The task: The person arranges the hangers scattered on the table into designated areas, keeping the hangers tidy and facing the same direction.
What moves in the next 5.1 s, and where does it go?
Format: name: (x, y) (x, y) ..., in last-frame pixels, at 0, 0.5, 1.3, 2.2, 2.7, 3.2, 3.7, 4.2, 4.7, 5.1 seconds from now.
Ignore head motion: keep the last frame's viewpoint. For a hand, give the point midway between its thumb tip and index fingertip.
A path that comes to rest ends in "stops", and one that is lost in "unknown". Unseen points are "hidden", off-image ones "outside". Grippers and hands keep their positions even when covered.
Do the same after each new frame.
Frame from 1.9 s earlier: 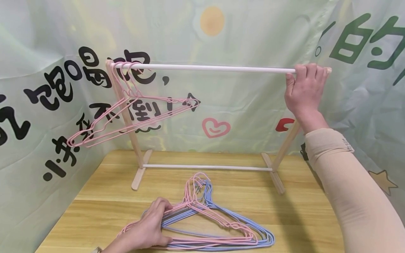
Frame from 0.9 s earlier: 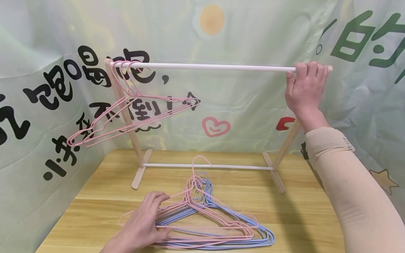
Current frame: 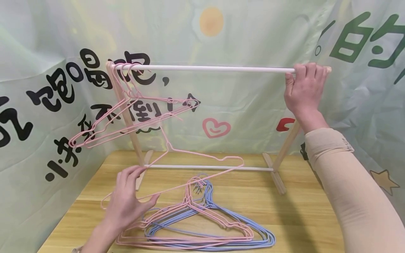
pink wire hanger: (172, 167) (156, 138) (144, 107) (143, 115) (147, 116) stops
left hand: (154, 181) (140, 155) (130, 120) (134, 125) (137, 127) (136, 125) (137, 127) (146, 143) (171, 172) (182, 195)

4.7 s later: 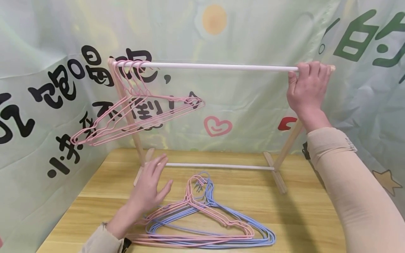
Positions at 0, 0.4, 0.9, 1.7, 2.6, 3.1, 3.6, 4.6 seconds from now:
pink wire hanger: (187, 222) (187, 222) (187, 222) (188, 221) (188, 210) (183, 195) (175, 180) (163, 129)
left hand: (172, 170) (183, 193) (184, 220) (183, 225) (180, 216) (176, 206) (167, 187) (156, 136)

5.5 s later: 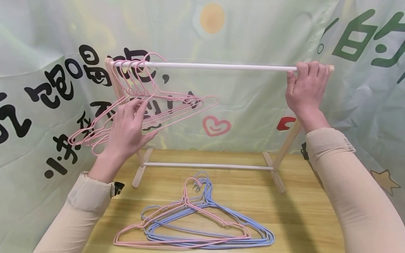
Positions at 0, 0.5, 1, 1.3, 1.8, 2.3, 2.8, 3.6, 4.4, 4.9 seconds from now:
left hand: (154, 117) (154, 121) (152, 120) (150, 119) (154, 126) (162, 146) (174, 175) (181, 220) stops

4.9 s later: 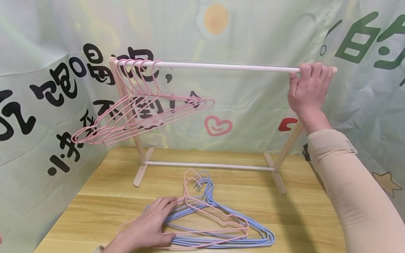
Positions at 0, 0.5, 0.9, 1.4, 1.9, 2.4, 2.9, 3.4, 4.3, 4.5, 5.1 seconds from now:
pink wire hanger: (184, 215) (182, 210) (180, 206) (179, 195) (176, 182) (173, 162) (172, 138) (167, 118) (165, 115) stops
left hand: (180, 219) (179, 216) (176, 213) (172, 204) (168, 189) (165, 167) (164, 145) (162, 123) (166, 116) stops

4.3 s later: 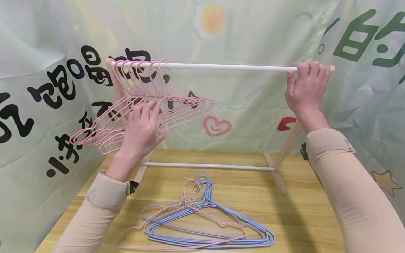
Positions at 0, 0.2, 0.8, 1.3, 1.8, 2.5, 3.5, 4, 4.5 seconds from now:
left hand: (163, 116) (162, 117) (162, 118) (163, 121) (165, 138) (181, 183) (181, 228) (179, 230) (175, 227)

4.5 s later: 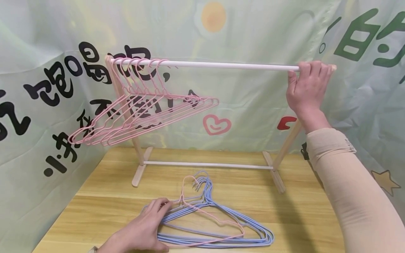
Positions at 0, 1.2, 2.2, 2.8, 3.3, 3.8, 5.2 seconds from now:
pink wire hanger: (180, 223) (176, 206) (172, 166) (166, 133) (169, 115) (169, 108) (170, 115)
left hand: (175, 226) (171, 211) (164, 172) (162, 140) (165, 120) (169, 114) (169, 120)

